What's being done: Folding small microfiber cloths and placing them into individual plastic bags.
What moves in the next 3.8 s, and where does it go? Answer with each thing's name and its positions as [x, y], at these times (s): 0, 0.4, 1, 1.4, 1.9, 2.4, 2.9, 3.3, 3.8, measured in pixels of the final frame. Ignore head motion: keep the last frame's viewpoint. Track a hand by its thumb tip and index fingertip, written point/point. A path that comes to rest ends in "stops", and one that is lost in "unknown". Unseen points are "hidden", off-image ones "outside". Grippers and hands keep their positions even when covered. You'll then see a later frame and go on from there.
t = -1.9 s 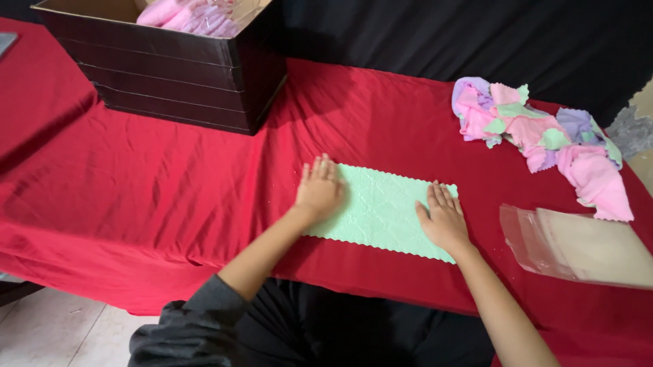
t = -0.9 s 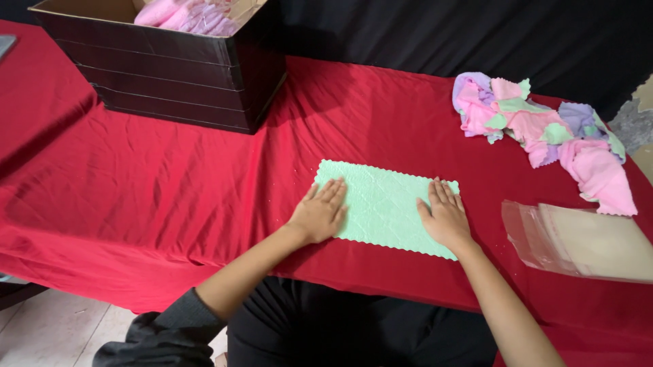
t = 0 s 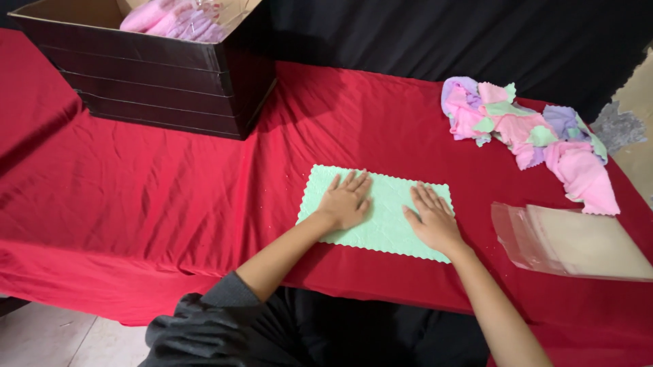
green and lavender microfiber cloth: [375, 211] [375, 212] [378, 211] [380, 211] [380, 207] [383, 234] [390, 236] [381, 224] [380, 221]
left hand: [370, 201]/[369, 180] [324, 196]/[326, 176] [300, 231]/[316, 222] [304, 223]/[310, 218] [303, 218]/[307, 211] [290, 234]/[302, 225] [304, 178]/[308, 174] [310, 176]/[312, 171] [382, 224]/[384, 198]
right hand: [403, 209]/[411, 190] [428, 220]/[431, 200] [458, 266]/[444, 252] [462, 253]/[446, 243] [466, 247]/[456, 247] [501, 279]/[490, 272] [490, 215]/[486, 207] [450, 198]/[446, 194] [386, 219]/[386, 200]

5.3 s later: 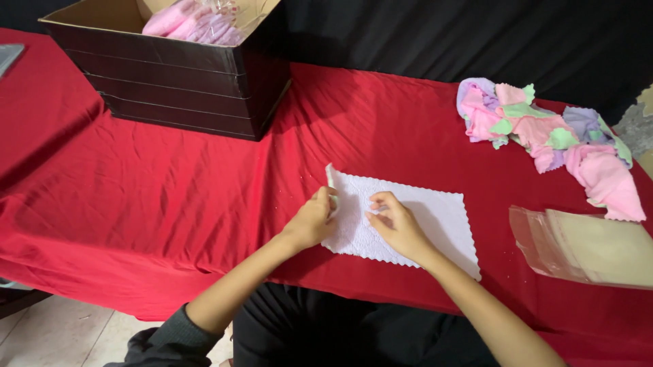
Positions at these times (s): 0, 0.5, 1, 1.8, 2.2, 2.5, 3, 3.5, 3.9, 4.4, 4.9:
green and lavender microfiber cloth: [398, 223] [405, 224] [412, 226] [418, 229] stops
left hand: [333, 223]/[334, 197] [354, 210]/[355, 200] [366, 246]/[380, 201] [385, 250]/[390, 209] [385, 255]/[395, 207] [384, 276]/[404, 251] [379, 277]/[400, 263] [384, 291]/[403, 264] [381, 288]/[401, 266] [394, 268]/[404, 259] [389, 267]/[406, 243]
right hand: [369, 216]/[371, 198] [366, 213]/[361, 192] [393, 215]/[388, 189] [415, 221]/[407, 196] [418, 209]/[411, 188] [384, 214]/[369, 202] [371, 199]/[360, 185] [380, 213]/[365, 202] [381, 203]/[365, 189] [439, 185]/[441, 170] [462, 219]/[465, 200]

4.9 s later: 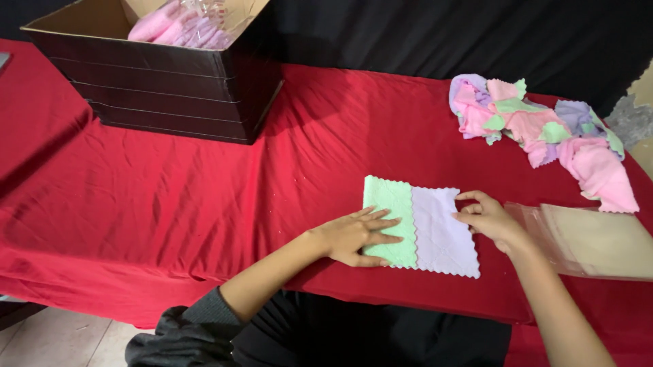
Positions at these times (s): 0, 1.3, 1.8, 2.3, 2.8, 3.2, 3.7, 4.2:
green and lavender microfiber cloth: [417, 226] [391, 223] stops
left hand: [386, 267]/[402, 242] [374, 243]/[369, 227] [371, 243]/[372, 235] [372, 243]/[374, 235] [370, 246]/[371, 237] [403, 268]/[409, 246] [402, 291]/[420, 262] [400, 289]/[421, 263]
right hand: [457, 216]/[460, 196] [382, 192]/[375, 182] [386, 181]/[385, 177] [383, 184]/[382, 178] [379, 179]/[379, 176] [389, 176]/[389, 176] [385, 226]/[365, 219] [376, 191]/[361, 176]

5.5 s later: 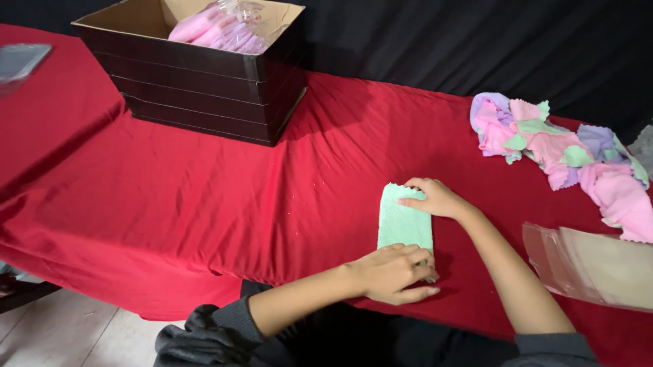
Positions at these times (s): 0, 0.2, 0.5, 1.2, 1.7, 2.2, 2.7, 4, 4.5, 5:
green and lavender microfiber cloth: [405, 230] [406, 229] [416, 220] [408, 217] [404, 232] [405, 233] [407, 236] [413, 207] [408, 204] [406, 207]
left hand: [433, 292]/[434, 277] [438, 282]/[432, 276] [430, 259]/[428, 261] [389, 200]/[394, 198] [399, 237]/[417, 225] [407, 268]/[426, 252] [394, 237]/[418, 231] [391, 214]/[385, 216] [389, 212]/[383, 191] [386, 211]/[388, 203]
right hand: [399, 200]/[403, 189] [402, 202]/[406, 190] [416, 193]/[413, 168] [409, 255]/[401, 246] [400, 276]/[398, 273] [399, 218]/[380, 211] [416, 197]/[401, 182] [429, 211]/[438, 198] [427, 211]/[427, 205] [426, 212]/[423, 205]

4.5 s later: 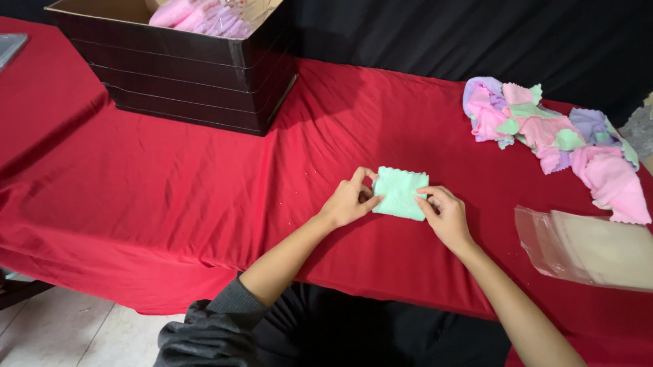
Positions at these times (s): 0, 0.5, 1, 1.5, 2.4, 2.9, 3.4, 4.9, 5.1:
green and lavender microfiber cloth: [400, 194] [397, 197] [396, 196] [389, 197] [403, 193] [402, 213] [396, 214] [403, 214] [403, 214]
left hand: [380, 202]/[375, 181] [378, 201]/[380, 193] [398, 241]/[406, 220] [396, 239]/[405, 224] [397, 240]/[408, 220] [390, 205]/[399, 194] [391, 243]/[403, 228] [383, 235]/[400, 225] [384, 236]/[400, 225]
right hand: [419, 200]/[419, 194] [418, 201]/[415, 194] [419, 195]/[395, 184] [395, 199]/[375, 186] [411, 190]/[413, 172] [407, 236]/[399, 222] [399, 228]/[390, 200] [570, 244]/[563, 247] [539, 238]/[535, 245]

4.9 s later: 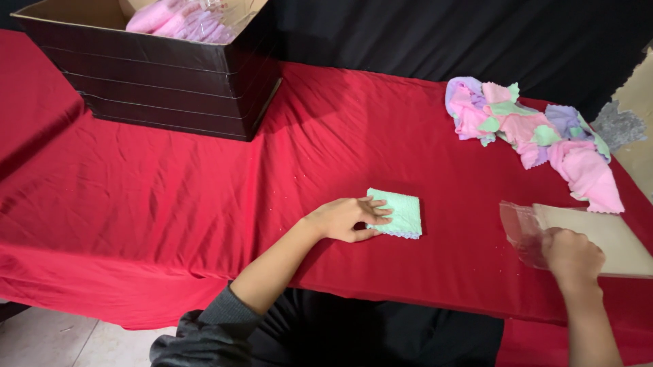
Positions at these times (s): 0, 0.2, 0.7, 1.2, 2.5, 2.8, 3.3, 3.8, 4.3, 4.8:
clear plastic bag: [533, 232] [525, 232] [465, 233] [431, 252] [392, 174] [391, 184] [377, 192] [377, 202] stops
left hand: [375, 234]/[391, 224] [376, 235]/[391, 223] [386, 242]/[398, 212] [393, 242]/[400, 239] [371, 174]/[356, 146] [371, 168]/[367, 168] [358, 164]/[360, 164] [366, 183]/[368, 177] stops
right hand: [552, 234]/[545, 237] [523, 230]/[519, 237] [458, 245]/[456, 249] [426, 235]/[414, 243] [411, 177]/[409, 162] [411, 179]/[411, 165] [408, 196]/[402, 186] [403, 189]/[397, 187] [398, 196]/[396, 190] [401, 218]/[414, 215]

